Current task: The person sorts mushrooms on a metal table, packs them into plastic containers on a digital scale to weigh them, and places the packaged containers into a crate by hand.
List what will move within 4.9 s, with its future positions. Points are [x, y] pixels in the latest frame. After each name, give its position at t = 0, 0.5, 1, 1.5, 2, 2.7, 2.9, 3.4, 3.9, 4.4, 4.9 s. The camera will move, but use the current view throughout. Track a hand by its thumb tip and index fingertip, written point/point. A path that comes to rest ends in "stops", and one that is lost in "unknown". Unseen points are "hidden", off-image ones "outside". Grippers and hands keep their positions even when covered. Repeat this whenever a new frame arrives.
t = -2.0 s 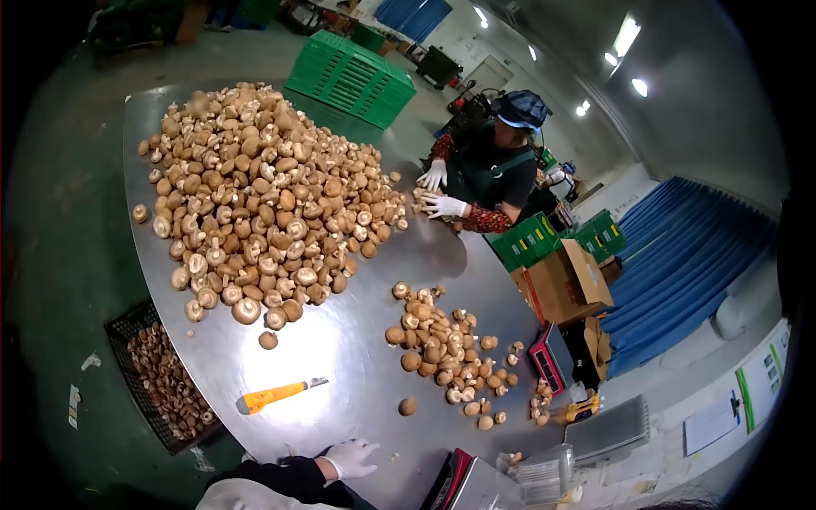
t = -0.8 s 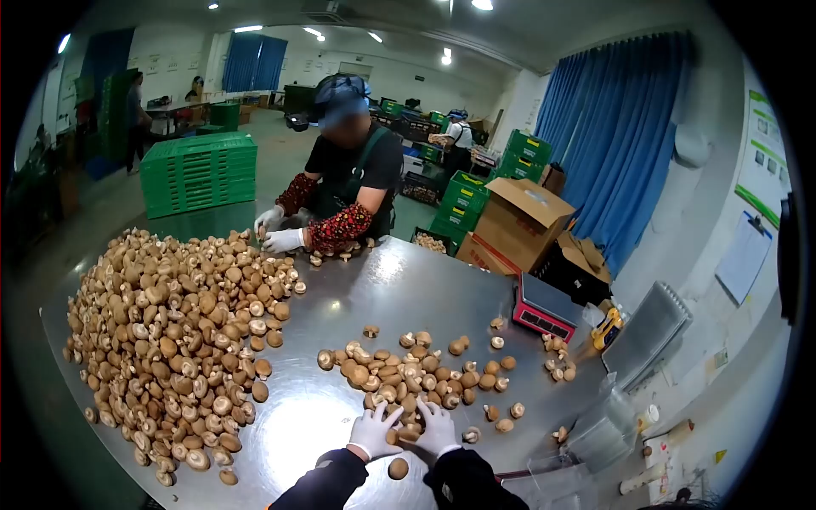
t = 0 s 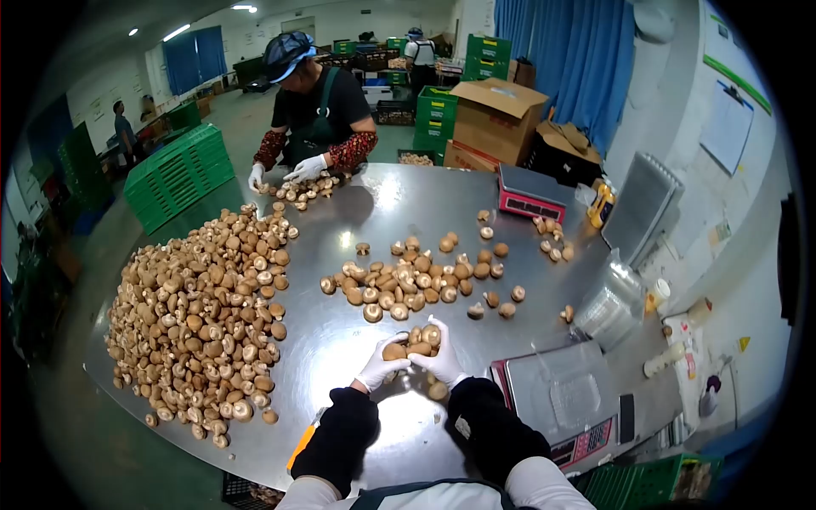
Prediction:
handful of brown mushrooms: [416, 346] [431, 389] [582, 391] [601, 374] [585, 395] [573, 404] stops
brown mushroom: hidden hidden hidden hidden hidden [493, 400] [409, 433] [354, 488] [451, 505] [585, 415] hidden
brown mushroom: hidden hidden hidden hidden hidden [558, 413] [558, 413] [558, 413] [511, 444] outside hidden
left hand: [407, 361]/[406, 338] [407, 382]/[418, 374] [579, 410]/[582, 379] [607, 390]/[603, 359] [579, 410]/[591, 389] [495, 404]/[491, 386] [402, 424]/[408, 415] [342, 476]/[349, 472] [451, 489]/[459, 476] outside [386, 414]/[361, 384]
right hand: [410, 356]/[430, 322] [464, 387]/[457, 362] [592, 400]/[606, 364] [602, 377]/[613, 356] [585, 397]/[593, 376] [620, 422]/[627, 408] [618, 425]/[623, 411] [556, 422]/[559, 400] [536, 439]/[509, 441] [575, 422]/[585, 406] [453, 456]/[447, 445]

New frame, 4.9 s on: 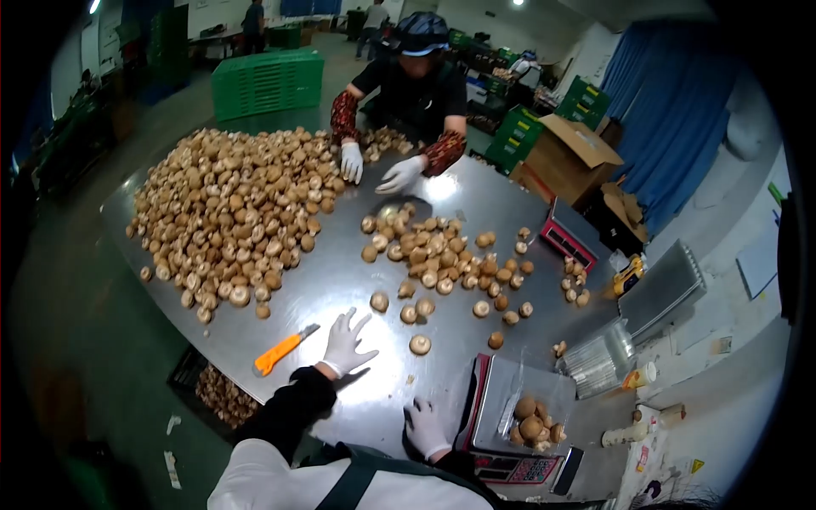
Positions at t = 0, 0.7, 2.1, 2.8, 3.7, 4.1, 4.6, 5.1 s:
clear plastic clamshell container: [535, 411] [535, 411] [535, 411] [535, 411] [533, 411] [527, 423] [519, 431] [497, 456]
handful of brown mushrooms: [535, 423] [535, 423] [535, 423] [535, 423] [530, 419] [526, 426] [519, 431] [498, 457]
brown mushroom: [418, 408] [424, 330] hidden hidden hidden hidden hidden hidden
brown mushroom with pale underside: [420, 344] [412, 317] hidden hidden hidden hidden hidden hidden
few brown mushrooms: hidden hidden hidden [483, 403] [413, 341] stops
left hand: [371, 352]/[363, 313] [404, 322]/[416, 308] [533, 442]/[550, 415] [485, 387]/[493, 382] [504, 423]/[507, 408] [504, 429]/[499, 424] [487, 436]/[486, 428] [490, 464]/[513, 436]
right hand: [409, 420]/[409, 407] [401, 348]/[423, 319] [553, 425]/[572, 398] [536, 410]/[545, 390] [576, 406]/[584, 393] [543, 451]/[548, 438] [523, 470]/[529, 457] [535, 482]/[550, 467]

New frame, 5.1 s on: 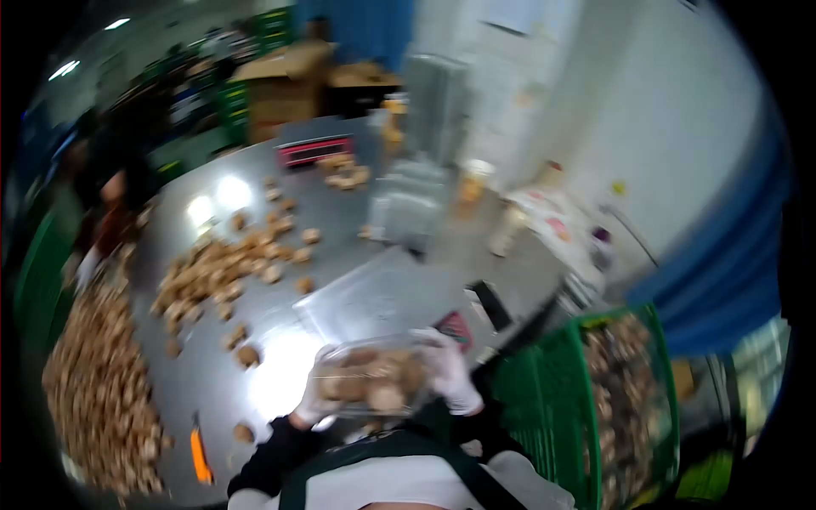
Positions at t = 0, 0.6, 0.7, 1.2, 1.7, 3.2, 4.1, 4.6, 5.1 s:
clear plastic clamshell container: [372, 379] [662, 431] [671, 457] [650, 425] hidden hidden hidden hidden hidden
handful of brown mushrooms: [372, 379] [658, 434] [669, 460] [650, 425] hidden hidden hidden hidden hidden
handful of brown mushrooms: hidden hidden hidden hidden hidden hidden hidden [252, 349] [272, 358]
few brown mushrooms: hidden hidden hidden hidden hidden hidden [243, 397] [195, 339] [205, 361]
left hand: [353, 400]/[350, 359] [375, 440]/[394, 429] [376, 437]/[395, 422] [366, 424]/[372, 414] [280, 413]/[269, 401] unknown
right hand: [417, 374]/[418, 349] [674, 445]/[675, 441] [683, 465]/[685, 462] [676, 425]/[694, 421] [450, 254]/[448, 236] unknown

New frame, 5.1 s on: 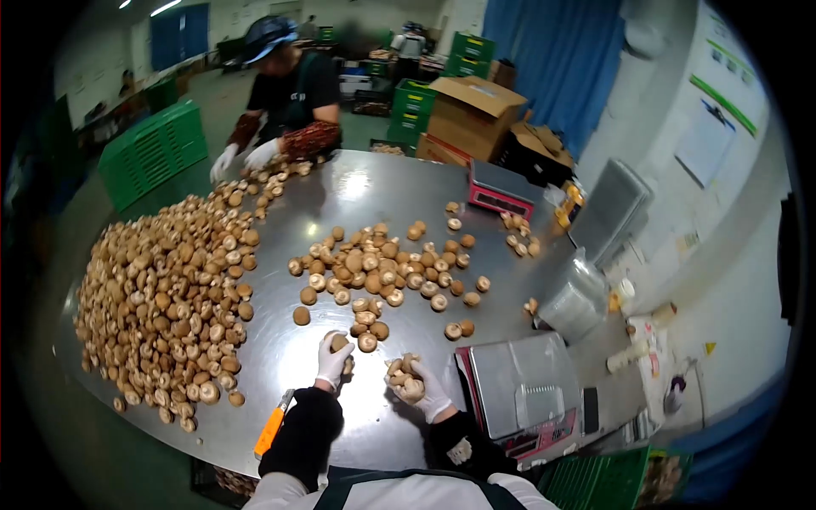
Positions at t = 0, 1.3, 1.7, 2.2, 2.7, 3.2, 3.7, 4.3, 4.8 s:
handful of brown mushrooms: [404, 379] [544, 396] [548, 401] stops
few brown mushrooms: hidden hidden hidden [332, 290] [333, 291] [319, 311] [401, 364] hidden hidden
few brown mushrooms: hidden hidden [366, 326] [369, 306] [362, 307] [369, 320] [501, 405] [572, 396] hidden
left hand: [353, 346]/[348, 335] [499, 409]/[504, 375] [336, 348]/[311, 326] [335, 301]/[327, 280] [341, 303]/[331, 279] [316, 295]/[325, 300] [409, 357]/[409, 351] [553, 412]/[568, 394] [391, 368]/[389, 354]
right hand: [409, 364]/[399, 358] [544, 406]/[550, 387] [396, 381]/[393, 366] [364, 307]/[379, 282] [344, 326]/[348, 299] [368, 317]/[369, 316] [499, 396]/[502, 381] [584, 381]/[584, 371] [612, 402]/[611, 388]

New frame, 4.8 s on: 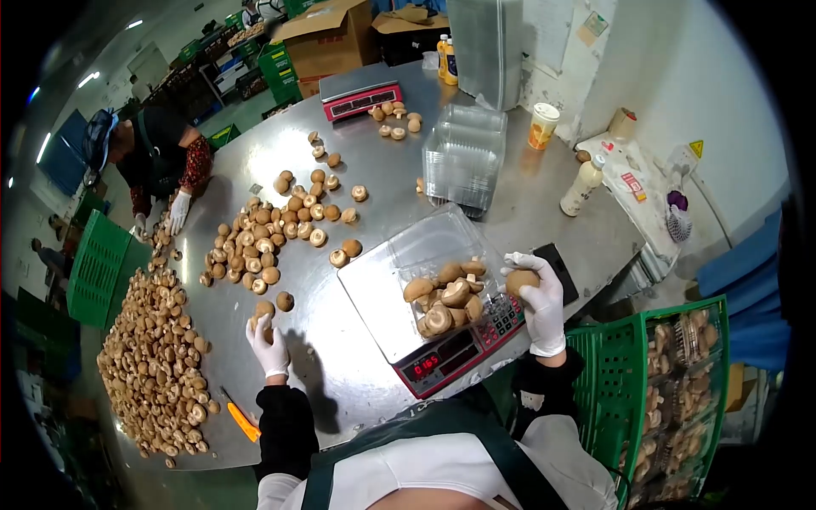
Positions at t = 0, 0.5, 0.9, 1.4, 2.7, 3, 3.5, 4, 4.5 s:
clear plastic clamshell container: [442, 288] [442, 288] [442, 288] [442, 297] [424, 293] stops
brown mushroom: [522, 283] [478, 271] [479, 279] hidden hidden hidden hidden hidden hidden
brown mushroom: hidden hidden hidden hidden [442, 293] [416, 306] [266, 474] hidden hidden
brown mushroom: hidden hidden hidden hidden hidden [270, 357] [270, 357] [269, 352] [442, 294]
left hand: [277, 328]/[268, 316] [261, 345]/[251, 336] [258, 342]/[243, 332] [404, 339]/[391, 314] [384, 336]/[377, 314] [355, 370]/[360, 350] [270, 466]/[265, 465] [227, 470]/[225, 469] [250, 391]/[231, 380]
right hand: [521, 280]/[513, 260] [476, 276]/[477, 252] [510, 235]/[508, 224] [508, 252]/[495, 237] [451, 303]/[446, 275] [413, 328]/[408, 294] [291, 386]/[285, 374] [268, 360]/[261, 350] [445, 290]/[442, 275]

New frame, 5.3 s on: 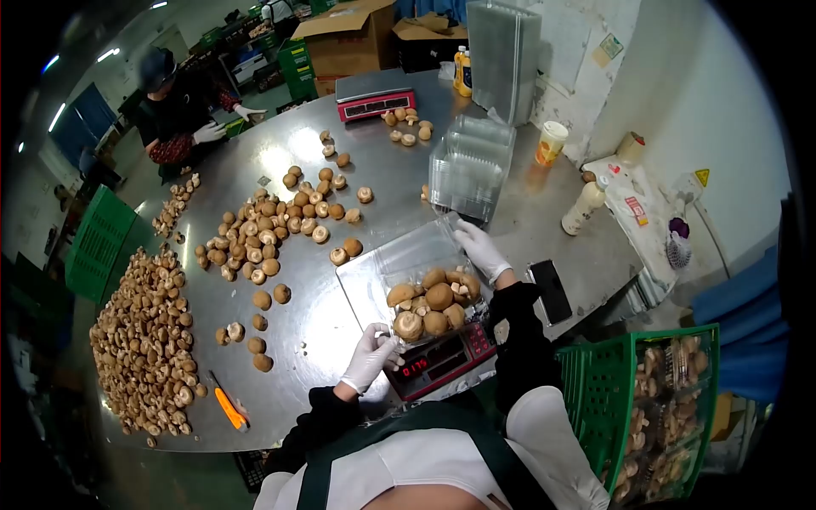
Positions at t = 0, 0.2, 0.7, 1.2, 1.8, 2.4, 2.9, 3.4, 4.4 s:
clear plastic clamshell container: [431, 293] [426, 297] [420, 306] [456, 402] [644, 499] [661, 381] [681, 384] hidden hidden
clear plastic clamshell container: hidden hidden hidden [474, 172] [474, 172] [474, 172] [474, 172] [467, 170] [413, 295]
handful of brown mushrooms: [432, 303] [426, 303] [419, 308] [458, 400] [642, 500] [661, 381] [681, 384] hidden hidden
left hand: [394, 340]/[390, 332] [381, 334]/[383, 332] [378, 344]/[378, 335] [422, 387]/[429, 352] [469, 427]/[495, 398] [425, 387]/[436, 363] [347, 379]/[347, 359] [323, 378]/[319, 368] [281, 368]/[245, 349]
right hand: [460, 230]/[461, 220] [477, 246]/[465, 233] [469, 328]/[469, 322] [513, 394]/[514, 396] outside/[661, 490] [674, 402]/[670, 415] [563, 255]/[572, 236] [462, 173]/[467, 173] [429, 338]/[420, 324]

